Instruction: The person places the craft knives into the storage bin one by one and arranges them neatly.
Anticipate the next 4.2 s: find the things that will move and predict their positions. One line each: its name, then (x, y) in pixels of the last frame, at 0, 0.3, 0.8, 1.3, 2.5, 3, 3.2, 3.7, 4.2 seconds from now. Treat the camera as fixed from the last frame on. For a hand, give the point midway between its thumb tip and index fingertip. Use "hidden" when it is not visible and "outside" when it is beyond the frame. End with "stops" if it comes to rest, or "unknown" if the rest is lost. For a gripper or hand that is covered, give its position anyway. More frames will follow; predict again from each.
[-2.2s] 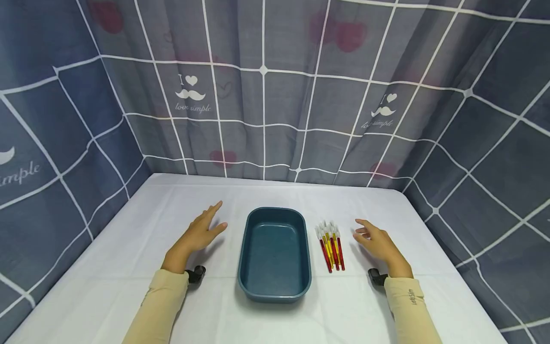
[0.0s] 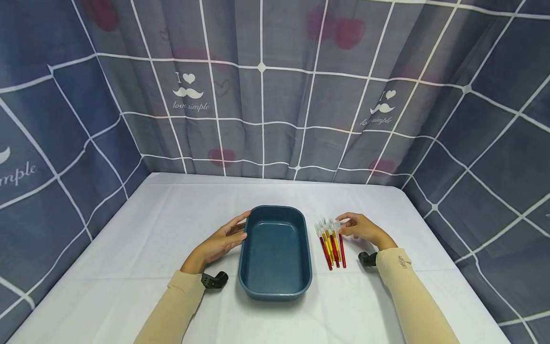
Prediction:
red craft knife with clear cap: (342, 246) (342, 245) (344, 243) (342, 238) (318, 235) (310, 234) (308, 233) (297, 231) (286, 233)
right hand: (337, 229) (337, 227) (338, 224) (335, 220) (312, 216) (303, 215) (300, 213) (289, 211) (280, 212)

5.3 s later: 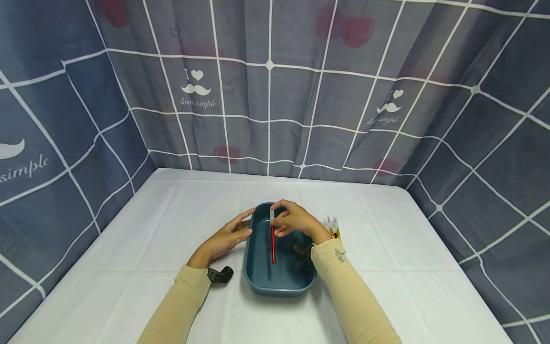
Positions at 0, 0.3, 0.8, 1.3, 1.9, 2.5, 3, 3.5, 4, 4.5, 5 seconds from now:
red craft knife with clear cap: (272, 237) (269, 238) (266, 241) (261, 244) stops
right hand: (267, 218) (264, 220) (261, 223) (257, 227) (255, 230) (259, 225) (263, 221) (266, 218) (278, 213) (292, 211) (313, 210)

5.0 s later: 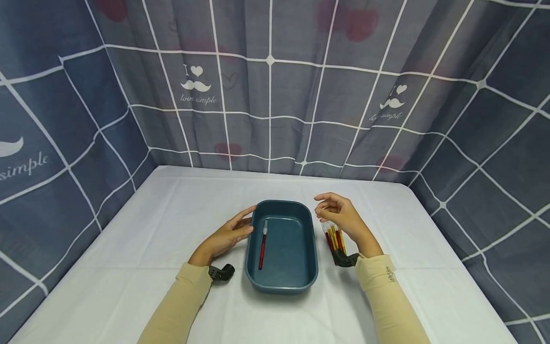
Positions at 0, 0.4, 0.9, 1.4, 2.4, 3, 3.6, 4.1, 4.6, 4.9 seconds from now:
gold craft knife with clear cap: (342, 240) (342, 240) (342, 240) (342, 240) (348, 240) (349, 237) (345, 233) (342, 230) (335, 227) (329, 225)
right hand: (314, 208) (321, 210) (334, 213) (337, 220) (342, 230) (344, 228) (342, 221) (339, 215) (334, 212) (328, 210)

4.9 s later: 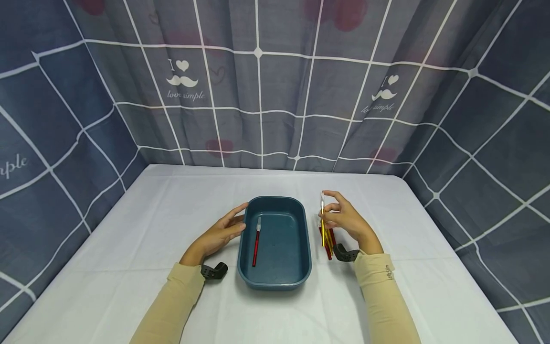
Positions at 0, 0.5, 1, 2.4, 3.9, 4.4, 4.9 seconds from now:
gold craft knife with clear cap: (322, 220) (316, 220) (307, 221) (278, 226) (264, 235) (263, 239) (260, 242)
right hand: (321, 204) (316, 202) (307, 203) (275, 208) (261, 221) (259, 225) (255, 227)

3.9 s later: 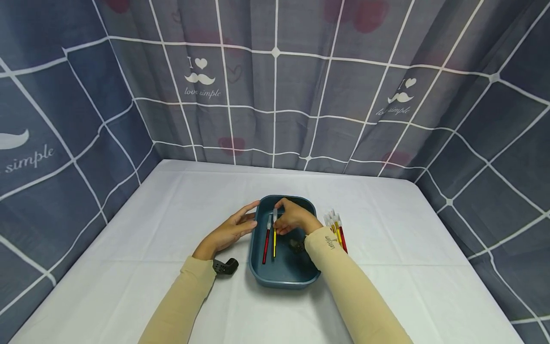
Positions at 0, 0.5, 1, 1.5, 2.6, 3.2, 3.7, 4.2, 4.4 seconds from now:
right hand: (271, 219) (269, 224) (266, 225) (268, 223) (276, 210) (279, 207) (291, 201) (310, 199) (316, 199)

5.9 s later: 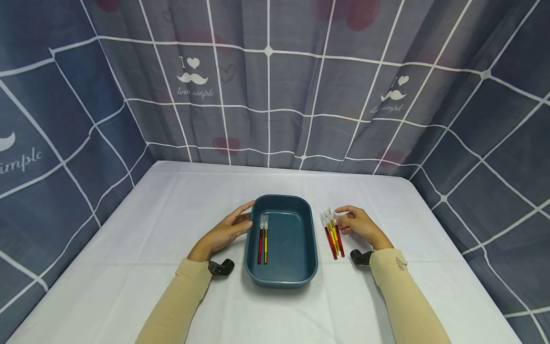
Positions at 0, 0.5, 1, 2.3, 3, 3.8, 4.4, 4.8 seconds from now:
red craft knife with clear cap: (339, 235) (338, 235) (339, 234) (344, 233) (337, 229) (320, 225) (304, 223) (293, 226)
right hand: (336, 217) (336, 220) (333, 220) (338, 215) (329, 209) (312, 204) (296, 202) (287, 205)

